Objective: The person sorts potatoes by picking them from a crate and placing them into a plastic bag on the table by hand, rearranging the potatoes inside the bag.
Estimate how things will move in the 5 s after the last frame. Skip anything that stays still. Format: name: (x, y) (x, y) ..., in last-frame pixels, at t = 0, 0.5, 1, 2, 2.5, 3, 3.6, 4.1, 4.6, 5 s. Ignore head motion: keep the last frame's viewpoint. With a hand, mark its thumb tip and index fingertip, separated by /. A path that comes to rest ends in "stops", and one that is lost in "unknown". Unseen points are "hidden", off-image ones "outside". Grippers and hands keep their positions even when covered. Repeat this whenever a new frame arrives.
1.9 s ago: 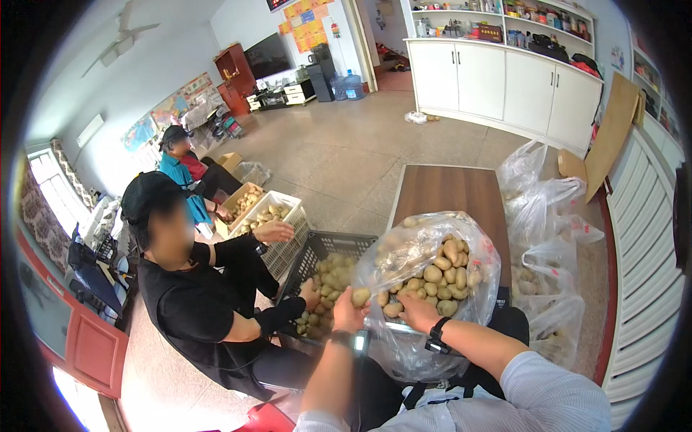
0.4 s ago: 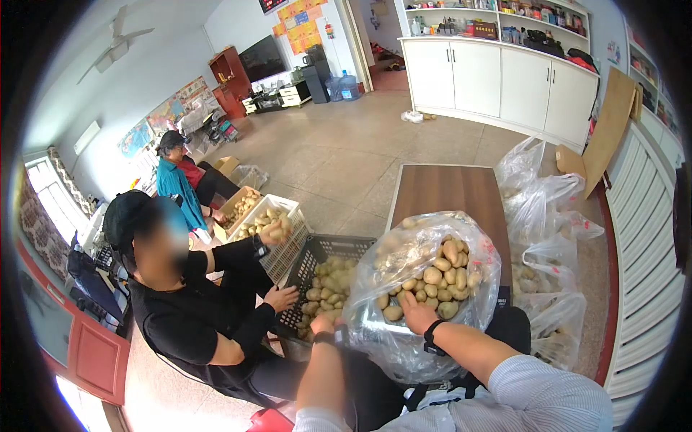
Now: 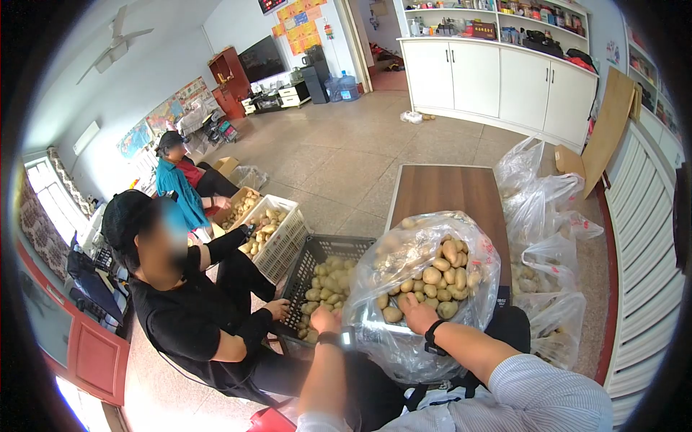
large oval potato: hidden hidden hidden (399, 310) (385, 301) (336, 297) (330, 315) hidden hidden hidden
yellow potato: hidden hidden hidden hidden hidden hidden hidden hidden (425, 297) (392, 306)
left hand: (320, 302)/(325, 303) (375, 297)/(379, 299) (380, 299)/(383, 302) (389, 298)/(394, 304) (375, 291)/(382, 294) (324, 295)/(333, 293) (344, 318)/(336, 316) (321, 305)/(324, 303) (368, 298)/(372, 301) (387, 296)/(394, 301)
right hand: (410, 313)/(406, 303) (411, 318)/(408, 311) (413, 323)/(406, 310) (403, 303)/(399, 310) (414, 306)/(415, 304) (439, 313)/(438, 302) (446, 316)/(445, 310) (445, 320)/(450, 307) (418, 302)/(429, 293) (387, 313)/(391, 299)

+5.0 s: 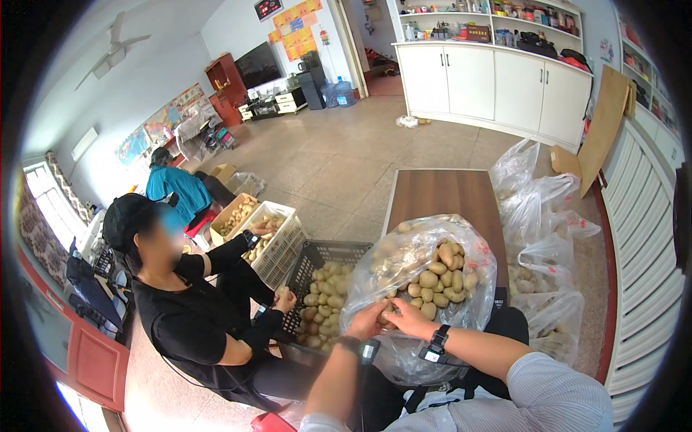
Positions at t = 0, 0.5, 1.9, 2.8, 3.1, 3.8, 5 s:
yellow potato: (389, 309) (354, 302) hidden hidden hidden hidden hidden
oval yellow potato: hidden hidden hidden (381, 307) (359, 297) (327, 311) hidden
left hand: (384, 299)/(391, 304) (340, 294)/(355, 296) (333, 298)/(338, 299) (374, 298)/(380, 301) (351, 292)/(358, 293) (321, 307)/(325, 308) outside
right hand: (385, 316)/(388, 303) (422, 312)/(418, 305) (435, 323)/(430, 313) (400, 315)/(399, 302) (435, 311)/(434, 299) (442, 319)/(442, 306) (434, 313)/(436, 312)

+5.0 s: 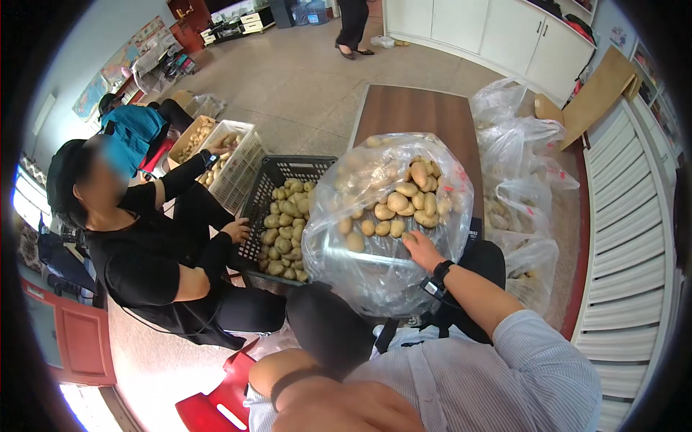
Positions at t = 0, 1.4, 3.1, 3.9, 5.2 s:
left hand: outside (355, 224)/(362, 224) (288, 233)/(287, 237) (326, 222)/(335, 227) (333, 225)/(338, 227)
right hand: (405, 239)/(407, 237) (366, 225)/(365, 230) (411, 244)/(408, 235) (350, 230)/(353, 228) (350, 246)/(342, 227)

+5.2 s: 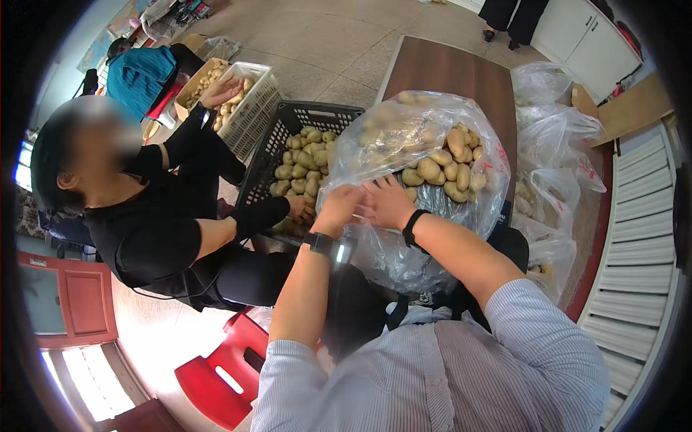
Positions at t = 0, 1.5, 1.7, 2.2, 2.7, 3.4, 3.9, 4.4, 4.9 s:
small yellow potato: hidden hidden hidden hidden (430, 212) (365, 206) (307, 192) (302, 194) hidden
oblong yellow potato: hidden hidden hidden hidden hidden hidden hidden (417, 186) (424, 199)
left hand: (357, 190)/(362, 192) (357, 198)/(357, 201) (358, 199)/(357, 201) (356, 200)/(356, 201) (363, 199)/(364, 200) (363, 194)/(371, 196) (300, 187)/(304, 184) (301, 190)/(304, 192) (300, 190)/(302, 193)
right hand: (372, 214)/(365, 191) (408, 215)/(398, 202) (424, 221)/(414, 206) (432, 228)/(431, 220) (428, 218)/(432, 204) (380, 211)/(381, 202) (416, 210)/(408, 191) (414, 202)/(407, 189) (426, 207)/(429, 188)

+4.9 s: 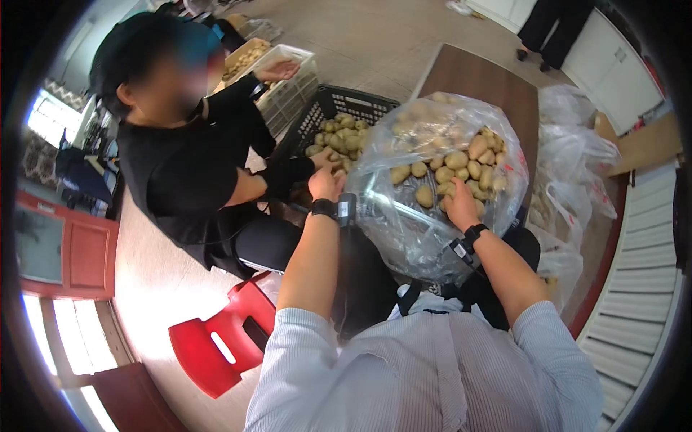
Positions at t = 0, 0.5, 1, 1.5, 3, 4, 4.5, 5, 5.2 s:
oblong yellow potato: (448, 189) (422, 190) (382, 173) (333, 174) hidden hidden hidden hidden hidden
yellow potato: hidden hidden hidden hidden (411, 191) (336, 169) (326, 178) hidden hidden
small yellow potato: hidden hidden hidden hidden hidden hidden (452, 206) (446, 206) (437, 198)
left hand: (333, 164)/(334, 168) (377, 161)/(379, 164) (381, 162)/(383, 166) (324, 162)/(333, 167) (408, 172)/(408, 182) (326, 160)/(332, 163) (333, 179)/(326, 180) (329, 168)/(330, 169) (349, 153)/(358, 159)
right hand: (448, 197)/(453, 180) (426, 190)/(423, 192) (410, 186)/(411, 189) (430, 207)/(424, 195) (422, 184)/(412, 189) (455, 210)/(453, 205) (450, 207)/(449, 196) (443, 205)/(440, 201) (436, 193)/(433, 197)

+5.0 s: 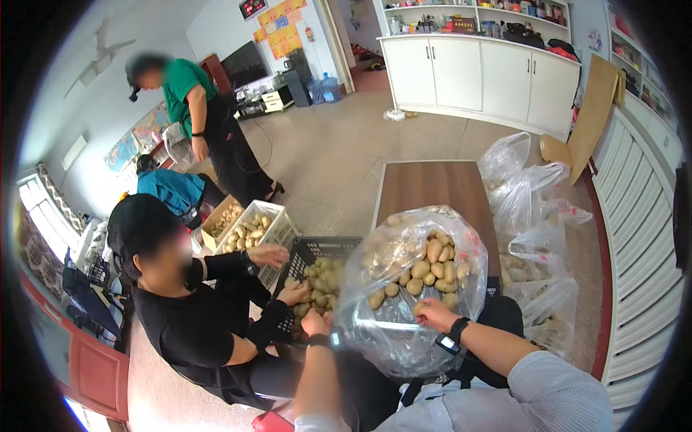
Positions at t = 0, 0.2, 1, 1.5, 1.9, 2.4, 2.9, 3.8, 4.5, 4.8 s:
small yellow potato: (419, 310) (407, 308) (357, 303) hidden hidden hidden hidden hidden hidden hidden
plump oval potato: hidden hidden hidden hidden hidden hidden (431, 312) (396, 317) (358, 306) (333, 303)
left hand: (316, 309)/(318, 310) (327, 295)/(336, 297) (353, 294)/(357, 295) (336, 294)/(341, 294) (323, 301)/(323, 298) (314, 310)/(319, 308) (330, 311)/(323, 319) (338, 295)/(346, 301) (352, 294)/(361, 299) (323, 294)/(334, 297)
right hand: (416, 311)/(413, 308) (404, 305)/(404, 308) (422, 306)/(426, 293) (441, 309)/(441, 291) (444, 311)/(444, 296) (433, 314)/(434, 300) (432, 305)/(428, 302) (396, 308)/(398, 318) (379, 311)/(381, 308) (424, 295)/(428, 284)

